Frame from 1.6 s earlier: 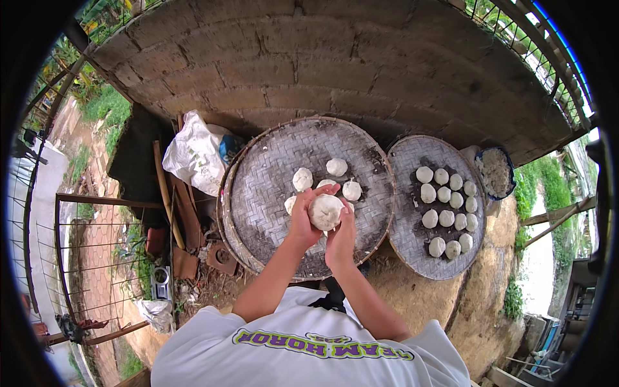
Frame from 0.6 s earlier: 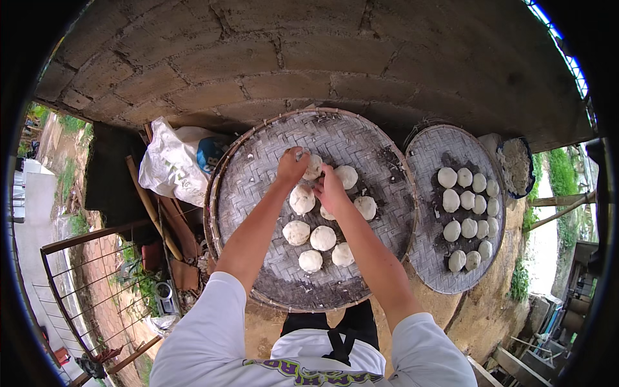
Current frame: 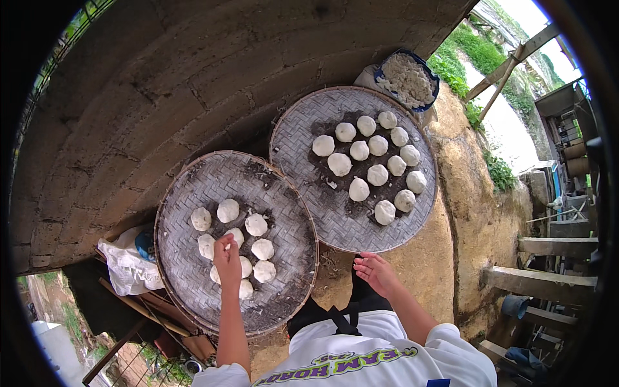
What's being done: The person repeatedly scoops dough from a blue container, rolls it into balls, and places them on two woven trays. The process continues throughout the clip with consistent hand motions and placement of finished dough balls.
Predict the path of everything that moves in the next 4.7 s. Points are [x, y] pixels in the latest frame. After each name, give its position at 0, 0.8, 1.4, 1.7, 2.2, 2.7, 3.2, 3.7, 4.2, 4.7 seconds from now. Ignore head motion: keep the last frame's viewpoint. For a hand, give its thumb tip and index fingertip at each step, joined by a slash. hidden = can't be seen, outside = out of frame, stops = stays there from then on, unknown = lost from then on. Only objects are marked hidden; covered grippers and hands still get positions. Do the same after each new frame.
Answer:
white dough ball: hidden hidden hidden hidden hidden [407, 99] [409, 111] [407, 113] [399, 110] [402, 93]
left hand: [234, 243]/[232, 238] [365, 216]/[365, 216] [405, 189]/[403, 189] [421, 135]/[420, 135] [407, 84]/[408, 86] [397, 89]/[399, 90] [398, 103]/[400, 104] [395, 106]/[398, 107] [389, 102]/[391, 102] [391, 86]/[395, 86]
right hand: [366, 261]/[364, 255] [439, 169]/[437, 162] [403, 88]/[398, 75] [409, 94]/[405, 87] [417, 77]/[414, 69] [399, 77]/[395, 74] [370, 90]/[369, 86] [373, 95]/[368, 89] [378, 73]/[371, 74] [405, 83]/[400, 79]

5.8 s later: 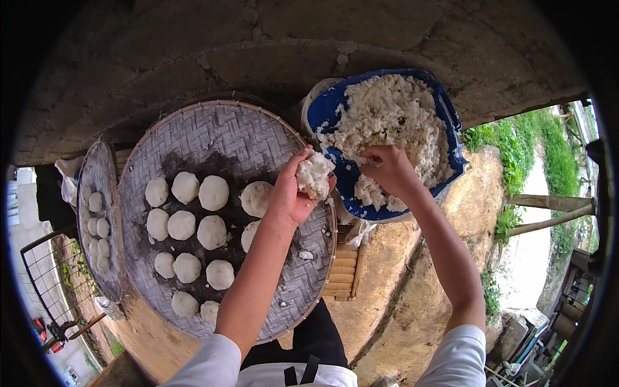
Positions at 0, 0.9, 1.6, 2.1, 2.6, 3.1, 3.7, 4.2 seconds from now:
white dough ball: [314, 175] [388, 184] [267, 368] outside [104, 356] [78, 316] [78, 291] [81, 290]
left hand: [304, 151]/[313, 152] [367, 157]/[376, 146] [186, 350]/[234, 320] [109, 385]/[110, 365] [80, 356]/[79, 337] [64, 320]/[64, 306] [56, 273]/[67, 269] [63, 278]/[70, 272]
right hand: [365, 168]/[365, 156] [425, 173]/[405, 154] outside/[218, 383] outside [88, 352]/[86, 344] [66, 318]/[67, 304] [62, 282]/[64, 278] [68, 287]/[69, 280]

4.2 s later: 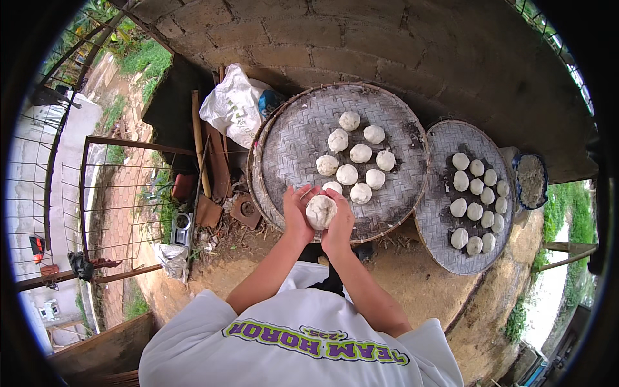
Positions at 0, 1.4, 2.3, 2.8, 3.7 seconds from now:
white dough ball: [321, 212] [304, 191] [319, 123] [333, 115] [331, 113]
left hand: [293, 186]/[313, 183] [302, 164]/[318, 171] [322, 115]/[324, 117] [337, 109]/[338, 109] [325, 101]/[325, 92]
right hand: [339, 198]/[328, 190] [321, 179]/[316, 174] [339, 204]/[336, 199] [347, 276]/[343, 274] [359, 317]/[353, 313]

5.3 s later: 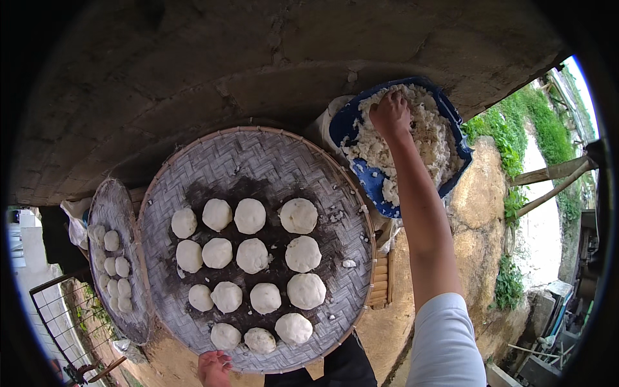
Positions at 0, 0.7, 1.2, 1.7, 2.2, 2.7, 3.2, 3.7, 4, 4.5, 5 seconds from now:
white dough ball: hidden hidden hidden hidden [319, 169] [317, 161] [335, 155] [360, 147] [373, 144] [389, 137] [341, 178]
left hand: [215, 357]/[211, 348] [248, 356]/[247, 348] [256, 329]/[255, 320] [361, 122]/[369, 125] [302, 154]/[310, 151] [303, 146]/[310, 141] [325, 137]/[330, 137] [348, 131]/[355, 132] [356, 126]/[373, 126] [358, 112]/[375, 118] [319, 159]/[338, 157]
right hand: [378, 103]/[391, 93] [352, 126]/[361, 114] [357, 121]/[361, 106] [405, 102]/[397, 101] [339, 122]/[352, 119] [361, 100]/[358, 104] [372, 139]/[363, 128] [393, 126]/[389, 110] [377, 132]/[375, 122] [406, 113]/[386, 117] [390, 194]/[381, 188]

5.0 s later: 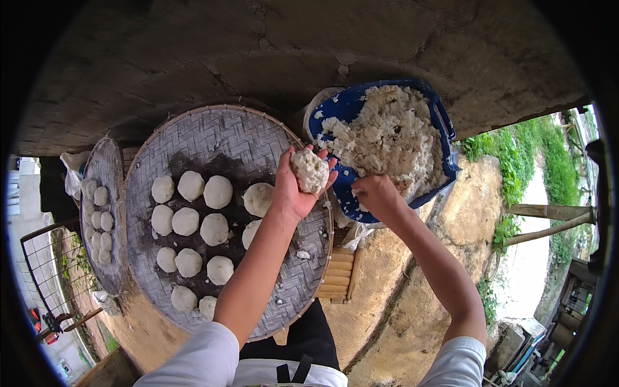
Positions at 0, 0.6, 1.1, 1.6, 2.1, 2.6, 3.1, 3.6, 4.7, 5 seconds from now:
white dough ball: [309, 170] [332, 240] [163, 379] [115, 371] [80, 331] [57, 305] [50, 281] [52, 282] [50, 269] [63, 253]
left hand: [290, 148]/[311, 149] [294, 193]/[333, 195] [140, 348]/[155, 348] [104, 360]/[106, 348] [75, 321]/[77, 308] [48, 281]/[53, 272] [34, 266]/[41, 255] [40, 262]/[47, 255] [43, 251]/[50, 246] [60, 238]/[66, 237]
right hand: [360, 195]/[353, 187] [321, 220]/[321, 202] [143, 369]/[147, 361] [108, 360]/[105, 351] [76, 326]/[76, 314] [48, 302]/[50, 280] [47, 271]/[49, 258] [47, 280]/[49, 266] [47, 268]/[47, 255] [60, 254]/[67, 242]

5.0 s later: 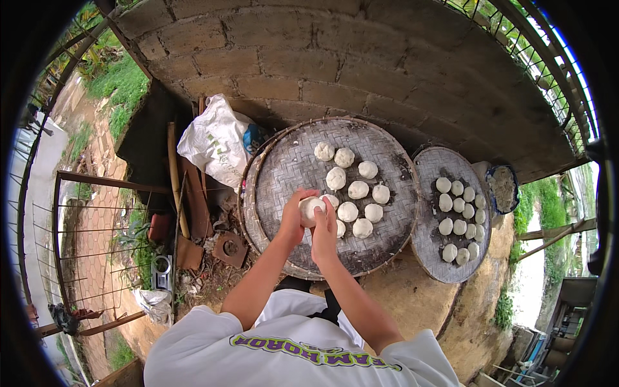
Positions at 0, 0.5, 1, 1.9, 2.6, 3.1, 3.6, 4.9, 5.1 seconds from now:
white dough ball: [311, 211] [315, 174] stops
left hand: [301, 189]/[313, 192] [308, 162]/[314, 165] [318, 166]/[318, 165] [295, 217]/[287, 208] [398, 270]/[398, 267] [447, 258]/[446, 256] [453, 276]/[450, 275] [492, 196]/[493, 198] [492, 197]/[494, 199]
right hand: [319, 209]/[322, 199] [331, 195]/[331, 186] [369, 275]/[364, 272] [403, 345]/[399, 344] [459, 309]/[457, 308] [501, 213]/[502, 207] [491, 194]/[490, 190] [496, 210]/[501, 204] [497, 209]/[499, 204]

